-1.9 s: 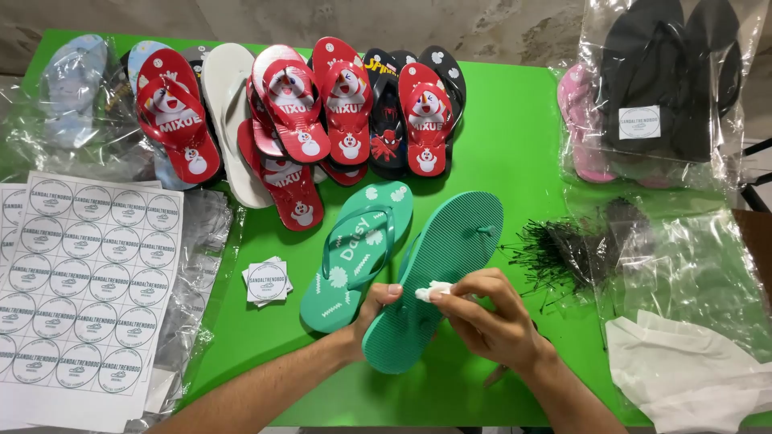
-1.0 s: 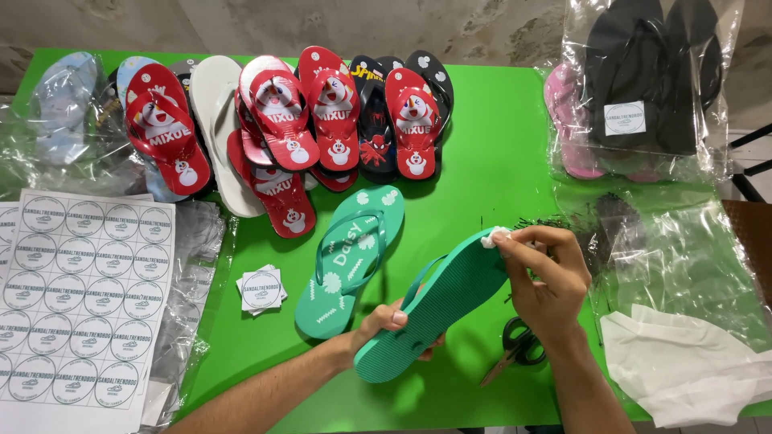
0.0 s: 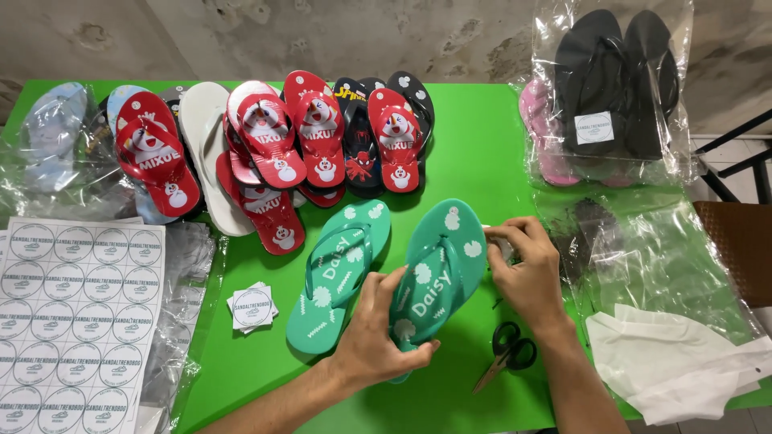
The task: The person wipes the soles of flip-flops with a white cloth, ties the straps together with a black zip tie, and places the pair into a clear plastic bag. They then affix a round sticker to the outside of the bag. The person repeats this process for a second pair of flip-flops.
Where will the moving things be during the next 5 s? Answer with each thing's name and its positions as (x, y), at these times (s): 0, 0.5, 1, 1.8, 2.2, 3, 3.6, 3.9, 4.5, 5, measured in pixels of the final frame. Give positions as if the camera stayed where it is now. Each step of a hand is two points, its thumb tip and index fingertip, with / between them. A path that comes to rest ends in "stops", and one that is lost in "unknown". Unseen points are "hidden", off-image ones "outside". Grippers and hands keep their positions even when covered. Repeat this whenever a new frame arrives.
green Daisy flip-flop: (434, 285) (419, 300) (410, 307) stops
green Daisy flip-flop: (339, 275) (339, 275) (340, 268) (357, 284) (358, 283) (360, 287) (365, 292) (363, 293) stops
small crumpled white cloth: (490, 231) (492, 206) stops
black zip tie: hidden hidden hidden hidden hidden (448, 264) (414, 300) (410, 301) (411, 313) (412, 300)
left hand: (432, 344)/(406, 268) (430, 347)/(419, 273) (398, 296)/(367, 272) (397, 302)/(390, 288) (397, 305)/(386, 292) (379, 314)/(386, 305) (396, 294)/(393, 286) (395, 294)/(393, 290) (373, 305)/(369, 308) (374, 309)/(373, 314)
right hand: (492, 243)/(486, 231) (491, 234)/(498, 196) (463, 248)/(472, 245) (463, 244)/(474, 228) (458, 243)/(462, 237) (463, 271)/(446, 267) (418, 303)/(432, 304) (415, 304)/(427, 305) (437, 298)/(421, 310) (430, 302)/(430, 299)

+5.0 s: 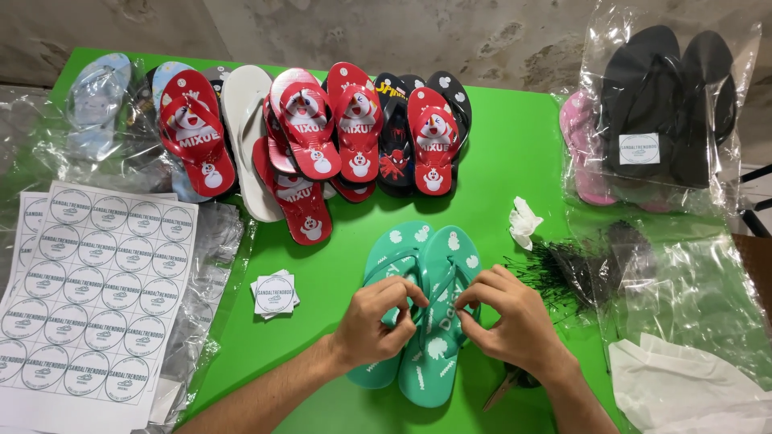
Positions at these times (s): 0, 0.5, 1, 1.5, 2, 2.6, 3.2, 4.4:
black zip tie: (442, 309) (429, 327) (433, 306) stops
left hand: (403, 314)/(402, 320) (406, 311)/(414, 313) (424, 310)/(424, 308) (429, 310)/(430, 304) (430, 315)/(435, 305) (426, 312)/(416, 312) (425, 311)/(410, 318) (430, 313)/(412, 321)
right hand: (458, 313)/(459, 309) (433, 352)/(434, 346) (443, 321)/(437, 302) (440, 312)/(443, 302) (439, 313)/(440, 304) (440, 315)/(440, 293) (438, 315)/(441, 303) (437, 313)/(437, 305)

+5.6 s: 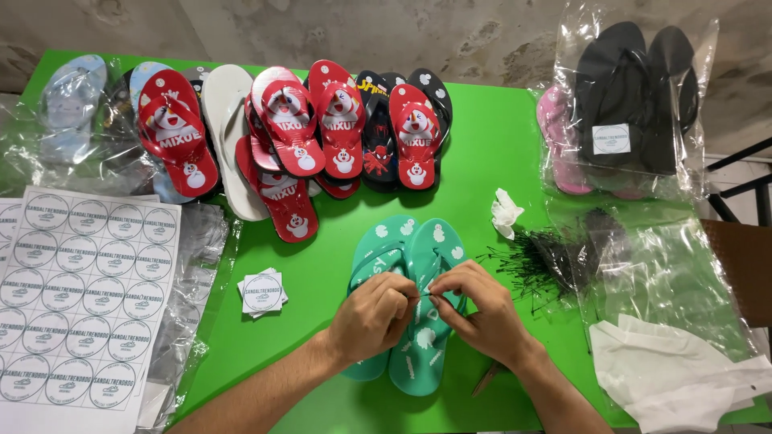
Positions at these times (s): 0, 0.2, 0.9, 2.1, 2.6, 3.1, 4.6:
green Daisy flip-flop: (376, 289) (379, 290) (382, 290) (357, 292) stops
clear plastic bag: (655, 285) (655, 285) (664, 294) (398, 242) (405, 197) (409, 191) (389, 185)
left hand: (407, 297)/(396, 314) (400, 316)/(404, 317) (404, 321)/(409, 327) (330, 254)/(349, 195) (319, 259)/(336, 156) (327, 211)/(289, 133) (367, 264)/(369, 253)
right hand: (431, 302)/(432, 292) (467, 281)/(467, 269) (575, 269)/(578, 266) (487, 232)/(489, 205) (483, 252)/(490, 241) (483, 256)/(492, 227) (497, 252)/(502, 211)

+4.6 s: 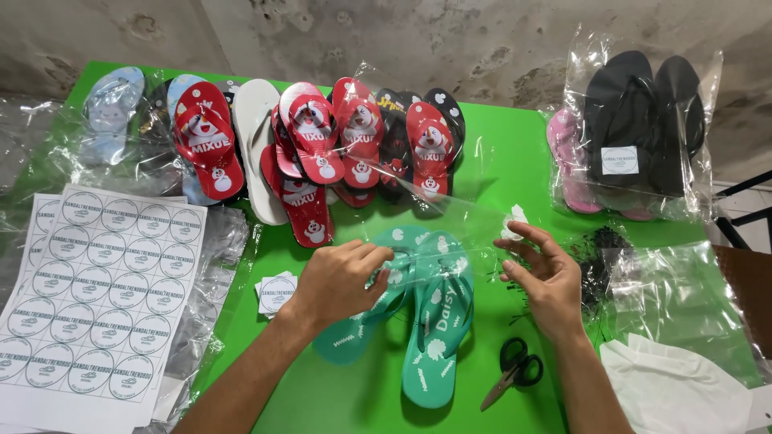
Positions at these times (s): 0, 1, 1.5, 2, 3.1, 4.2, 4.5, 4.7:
green Daisy flip-flop: (438, 318) (438, 318) (438, 318) (440, 294) hidden (527, 334) (521, 335) (517, 328)
green Daisy flip-flop: (370, 297) (370, 297) (370, 297) (370, 297) hidden (481, 357) (472, 366) (466, 358)
clear plastic bag: (410, 193) (418, 186) (425, 201) (421, 204) (450, 217) (466, 241) (461, 239) (465, 246)
left hand: (383, 270)/(385, 259) (374, 236)/(395, 229) (367, 238)/(397, 224) (369, 240)/(390, 223) (415, 290)/(447, 267) (425, 335)/(472, 314) (415, 327)/(461, 300) (441, 337)/(476, 322)
right hand: (509, 263)/(514, 224) (511, 272)/(517, 227) (429, 380)/(433, 356) (370, 334)/(396, 282) unknown

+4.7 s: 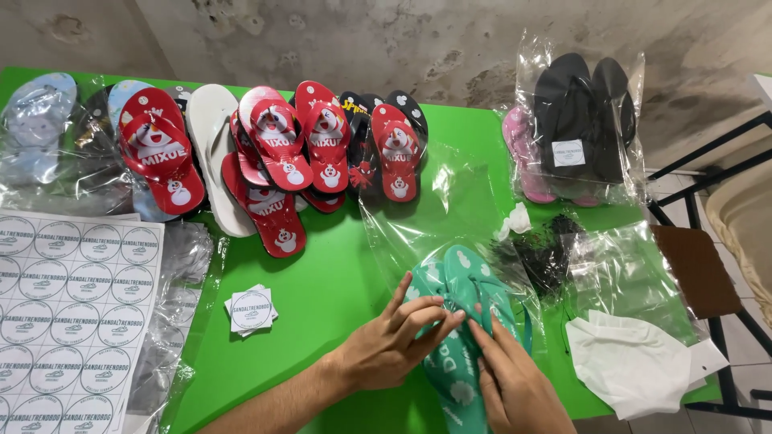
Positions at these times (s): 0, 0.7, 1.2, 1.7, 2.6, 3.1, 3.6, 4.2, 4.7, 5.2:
green Daisy flip-flop: (492, 316) (489, 256) (456, 249) (460, 250) (466, 253) (463, 266) (460, 268) (456, 272) (455, 271) (450, 277)
green Daisy flip-flop: (449, 350) (440, 270) (414, 262) (417, 257) (424, 257) (422, 260) (417, 261) (411, 265) (411, 260) (404, 253)
clear plastic bag: (440, 241) (455, 254) (448, 261) (459, 262) (462, 264) (452, 262) (449, 261) stops
left hand: (423, 332)/(457, 313) (431, 367)/(475, 355) (426, 378)/(472, 358) (431, 387)/(475, 358) (426, 382)/(474, 355) (425, 378)/(472, 356) (425, 383)/(471, 359) (424, 387)/(472, 364) (421, 391)/(473, 369) (421, 392)/(474, 370)
right hand: (479, 364)/(472, 319) (459, 297)/(465, 249) (437, 269)/(435, 232) (419, 276)/(439, 227) (436, 246)/(452, 213) (444, 231)/(450, 207) (433, 227)/(431, 209) (430, 227)/(417, 219) (429, 218)/(414, 214) (425, 215)/(413, 205)

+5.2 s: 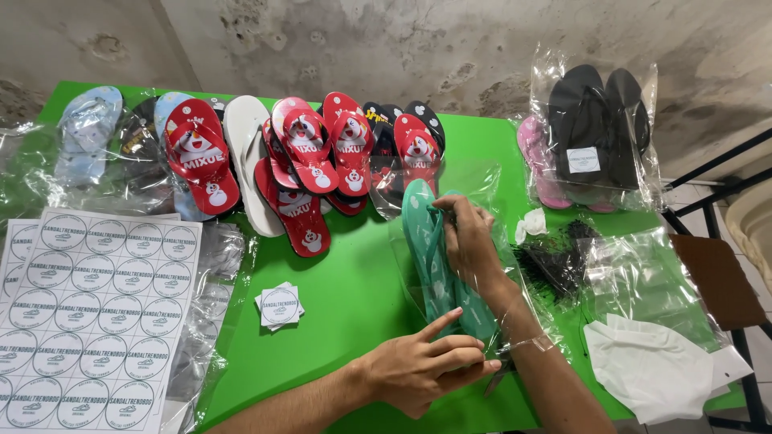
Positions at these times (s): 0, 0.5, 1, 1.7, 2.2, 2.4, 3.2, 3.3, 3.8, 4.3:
green Daisy flip-flop: (470, 277) (468, 266) (474, 261) (472, 251) stops
clear plastic bag: (464, 263) (468, 264) (471, 267) (471, 271) (479, 278) (472, 279) (471, 296) (473, 294) (464, 284) (464, 284)
left hand: (444, 388)/(497, 365) (449, 387)/(496, 363) (461, 389)/(501, 368) (463, 384)/(501, 378) (454, 397)/(500, 391) (460, 431)/(497, 395) (399, 263)/(402, 261) (374, 260)/(375, 257) (293, 325)/(294, 303) (292, 323)/(295, 305)
right hand: (446, 218)/(435, 208) (463, 258)/(467, 237) (442, 277)/(444, 241) (433, 271)/(437, 233) (438, 303)/(447, 250) (451, 335)/(453, 277) (481, 396)/(465, 364) (474, 391)/(463, 373) (467, 393)/(466, 380) (465, 384)/(464, 372)

